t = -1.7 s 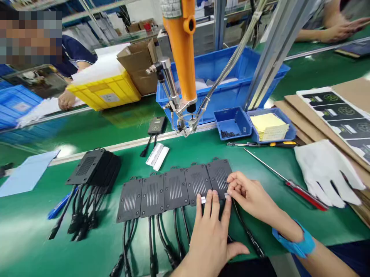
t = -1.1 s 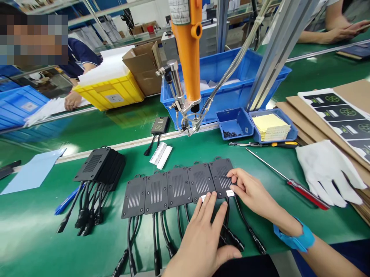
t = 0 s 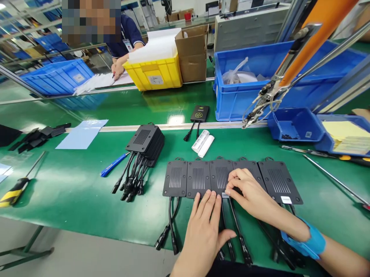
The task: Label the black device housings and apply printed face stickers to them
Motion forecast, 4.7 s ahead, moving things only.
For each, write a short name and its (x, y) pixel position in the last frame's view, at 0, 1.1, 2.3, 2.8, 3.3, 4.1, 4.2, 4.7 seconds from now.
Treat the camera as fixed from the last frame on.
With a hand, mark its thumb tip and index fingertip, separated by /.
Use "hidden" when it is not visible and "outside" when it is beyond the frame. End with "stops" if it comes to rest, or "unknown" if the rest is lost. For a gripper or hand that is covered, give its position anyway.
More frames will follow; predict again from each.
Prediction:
strip of small white labels: (203, 143) (203, 143) (201, 149) (203, 152) (198, 153) (197, 154) (197, 154) (196, 148)
left hand: (239, 233)/(222, 198) (243, 238)/(227, 198) (196, 150)/(197, 142) (198, 152)/(201, 149) (197, 151)/(198, 150) (202, 157)/(201, 153) (202, 156)/(202, 153) (179, 178)/(180, 166)
right hand: (227, 187)/(229, 194) (231, 184)/(228, 189) (208, 145)/(205, 147) (204, 150)/(202, 150) (203, 150)/(203, 153) (203, 150)/(197, 149) (203, 150)/(197, 150) (200, 189)/(199, 183)

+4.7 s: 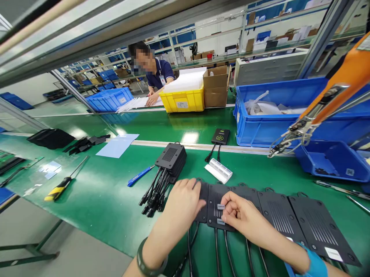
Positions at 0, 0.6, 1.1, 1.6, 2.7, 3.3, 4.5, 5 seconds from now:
small white label: (221, 207) (221, 212) (222, 212) (223, 203) (195, 218) (195, 218) hidden (194, 215)
left hand: (201, 200)/(203, 187) (218, 253)/(212, 222) outside/(219, 227) outside/(223, 225) outside/(187, 218) outside/(188, 218) outside/(190, 216) (218, 257)/(205, 214)
right hand: (223, 216)/(223, 209) (225, 216)/(223, 213) (225, 216)/(223, 213) (225, 206)/(225, 206) (199, 211)/(197, 221) (198, 211)/(197, 221) (196, 236)/(192, 215) unknown

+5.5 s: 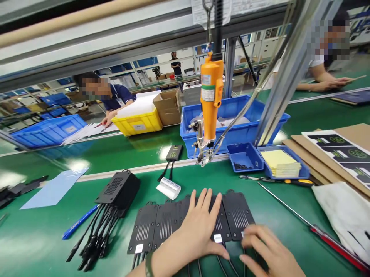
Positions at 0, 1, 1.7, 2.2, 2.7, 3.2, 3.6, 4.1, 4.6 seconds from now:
black device housing with cables: (143, 229) (143, 229) (143, 229) (146, 230) (144, 231) (150, 220) (150, 227) (147, 229) (145, 230)
black device housing with cables: (185, 211) (193, 220) stops
white cloth glove: hidden hidden hidden hidden hidden (356, 221) (330, 198) (209, 209) (213, 225)
left hand: (228, 262)/(221, 197) (202, 253)/(202, 190) (174, 259)/(184, 196) (152, 261)/(161, 202) (145, 250)/(141, 208) (167, 241)/(162, 211) (160, 240)/(155, 209) (136, 221)/(140, 209) (124, 221)/(136, 211)

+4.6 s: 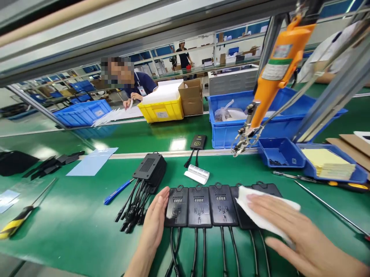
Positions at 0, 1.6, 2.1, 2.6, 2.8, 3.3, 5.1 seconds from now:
strip of small white labels: (197, 175) (197, 175) (181, 169) (184, 157) (183, 163) stops
white cloth glove: (263, 209) (191, 181) (241, 183) (301, 185) (310, 190) stops
white sheet of printed face stickers: outside outside outside outside outside hidden (284, 264)
left hand: (161, 195)/(167, 189) (149, 199)/(161, 190) (185, 186)/(180, 169) (183, 157)/(178, 151) (188, 155)/(185, 148) (197, 151)/(196, 147) (274, 232)/(267, 196)
right hand: (264, 236)/(247, 206) (184, 189)/(175, 183) unknown

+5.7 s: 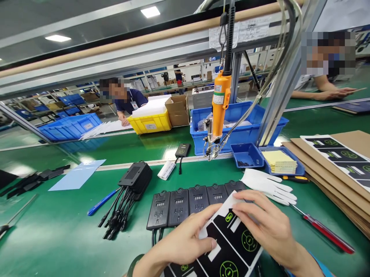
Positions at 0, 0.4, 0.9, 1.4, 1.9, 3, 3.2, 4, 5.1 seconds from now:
white sheet of printed face stickers: (223, 246) (216, 246) (228, 256) (129, 226) (175, 217) stops
black and green face sticker: (238, 229) (233, 232) (239, 252) (270, 216) (243, 196) (241, 197) (241, 197) (241, 198) (239, 196)
black and green face sticker: (219, 256) (212, 254) outside (202, 237) (185, 212) stops
left hand: (216, 246)/(227, 206) (221, 241)/(224, 218) (228, 225)/(218, 235) (148, 180)/(151, 181) (233, 225)/(231, 209) (248, 256)/(240, 213) (248, 255)/(240, 212) (248, 253)/(240, 214) (248, 249)/(240, 216)
right hand: (241, 210)/(236, 211) (245, 219)/(234, 221) (244, 249)/(229, 245) (276, 182)/(274, 186) (242, 176)/(243, 179) (239, 179)/(240, 181) (239, 179)/(239, 181) (239, 180)/(239, 182) (234, 203)/(228, 181)

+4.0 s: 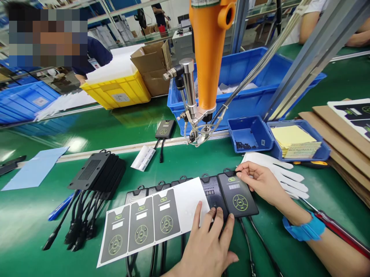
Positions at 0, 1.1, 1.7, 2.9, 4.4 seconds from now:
white sheet of printed face stickers: (154, 219) (154, 219) (153, 218) (159, 213) (135, 199)
black and green face sticker: (166, 214) (166, 214) (163, 206) (164, 206) (208, 203)
left hand: (241, 260)/(235, 216) (241, 255)/(234, 216) (197, 227)/(206, 197) (142, 195)/(149, 195) (214, 262)/(203, 224)
right hand: (236, 173)/(236, 173) (227, 202)/(221, 173) (267, 260)/(240, 228) (147, 194)/(146, 193) (207, 180)/(212, 182)

